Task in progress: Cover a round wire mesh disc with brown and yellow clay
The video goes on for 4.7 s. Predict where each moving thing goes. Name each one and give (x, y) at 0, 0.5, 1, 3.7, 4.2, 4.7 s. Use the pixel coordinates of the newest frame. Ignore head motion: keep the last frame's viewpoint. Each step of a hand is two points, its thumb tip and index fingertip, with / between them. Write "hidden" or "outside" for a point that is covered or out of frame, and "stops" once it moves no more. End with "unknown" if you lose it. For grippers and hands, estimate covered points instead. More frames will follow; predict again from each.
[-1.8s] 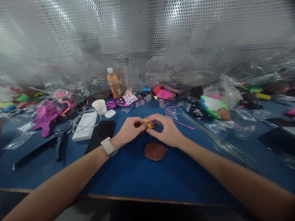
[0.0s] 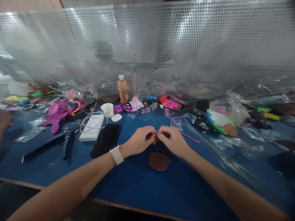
left hand: (155, 136)/(155, 141) (154, 139)/(152, 140) (155, 137)/(152, 142) (164, 146)/(159, 130) (165, 149)/(160, 134) (166, 149)/(160, 132)

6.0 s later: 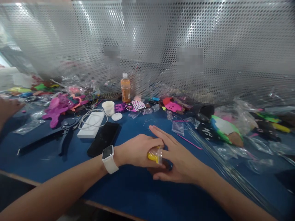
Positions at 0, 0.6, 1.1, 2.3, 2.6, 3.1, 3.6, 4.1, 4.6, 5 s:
small plastic bag of yellow clay: (155, 155) (156, 149) (152, 139) (151, 134) (142, 123) (138, 123) hidden hidden hidden (134, 127)
piece of yellow clay: hidden hidden (170, 144) (190, 128) (189, 132) (187, 143) (183, 145) (184, 144) (183, 144) (179, 133)
left hand: (165, 169)/(160, 153) (158, 154)/(158, 144) (153, 144)/(150, 139) (153, 137)/(147, 131) (147, 129)/(139, 121) (136, 123)/(135, 113) (137, 125)/(139, 117) (145, 125)/(145, 107) (156, 136)/(159, 119) (168, 183)/(165, 148)
right hand: (154, 177)/(147, 151) (154, 164)/(149, 151) (168, 148)/(171, 148) (181, 125)/(182, 126) (185, 126)/(185, 126) (180, 126)/(182, 138) (176, 129)/(171, 135) (178, 130)/(180, 146) (181, 127)/(181, 145) (170, 136)/(177, 122)

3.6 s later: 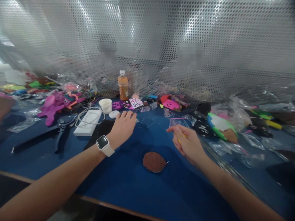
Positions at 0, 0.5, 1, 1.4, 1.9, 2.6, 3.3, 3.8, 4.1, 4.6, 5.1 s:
brown clay-covered disc: (154, 162) (154, 162) (154, 162) (154, 162) (156, 164) (153, 148) (151, 140) (151, 138) (152, 136) (154, 135) (156, 136)
piece of yellow clay: (179, 141) (179, 140) (179, 140) (175, 129) (173, 129) (183, 125) (166, 133) (160, 138) (158, 140) stops
left hand: (134, 122)/(136, 115) (142, 122)/(141, 104) (152, 132)/(155, 116) (164, 178)/(161, 144) (163, 183)/(163, 159) (163, 142)/(160, 144) (158, 146)/(158, 135) (158, 149)/(161, 132) (158, 146)/(162, 129) (164, 143)/(164, 129) (164, 141)/(166, 135)
right hand: (172, 126)/(167, 132) (174, 126)/(176, 142) (177, 124)/(177, 141) (166, 133)/(173, 119) (171, 128)/(167, 126) (179, 127)/(178, 119) (164, 137)/(164, 130) (159, 141)/(158, 134) (160, 142)/(155, 137) (159, 142)/(156, 134) (161, 139)/(164, 127)

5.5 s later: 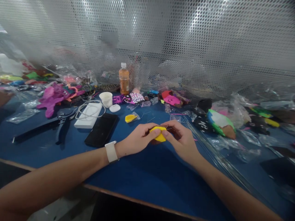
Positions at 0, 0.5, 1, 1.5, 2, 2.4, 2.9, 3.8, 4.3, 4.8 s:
piece of yellow clay: (159, 134) (160, 139) (162, 138) (158, 127) (158, 134) (159, 136) (160, 135) (156, 133) stops
left hand: (162, 129)/(163, 135) (161, 128)/(161, 139) (165, 135)/(165, 138) (158, 124)/(160, 123) (160, 129)/(160, 129) (163, 131)/(161, 129) (161, 130)/(161, 131) (158, 128)/(159, 127) (158, 128)/(158, 129) (158, 129)/(158, 131)

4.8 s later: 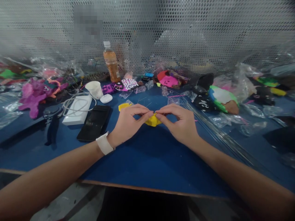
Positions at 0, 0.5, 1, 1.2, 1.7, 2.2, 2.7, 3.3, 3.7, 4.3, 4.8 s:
piece of yellow clay: (153, 120) (154, 120) (154, 119) (153, 119) (153, 118) (152, 114) (152, 118) stops
left hand: (154, 114)/(154, 116) (154, 116)/(154, 116) (157, 120)/(155, 117) (156, 122)/(155, 117) (156, 122)/(154, 118) (156, 118)/(154, 116) (158, 121)/(154, 119) (155, 120)/(156, 117) (157, 122)/(155, 118) (155, 119)/(154, 118) (155, 117)/(155, 117)
right hand: (157, 115)/(156, 115) (158, 115)/(156, 114) (159, 116)/(157, 115) (159, 116)/(157, 114) (159, 118)/(157, 115) (155, 124)/(155, 113) (158, 119)/(157, 120) stops

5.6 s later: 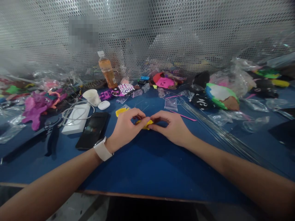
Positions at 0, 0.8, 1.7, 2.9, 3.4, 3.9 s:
brown clay-covered disc: hidden (155, 118) (153, 118) (153, 116) (151, 117) (149, 119)
left hand: (149, 118)/(146, 122) (151, 118)/(151, 119) (150, 120)/(152, 119) (151, 120)/(149, 120) (151, 120)/(151, 118) (154, 122)/(153, 120)
right hand: (148, 127)/(149, 122) (151, 123)/(150, 113) (154, 121)/(151, 115) (150, 123)/(153, 120) (152, 122)/(153, 124) (153, 120)/(151, 120)

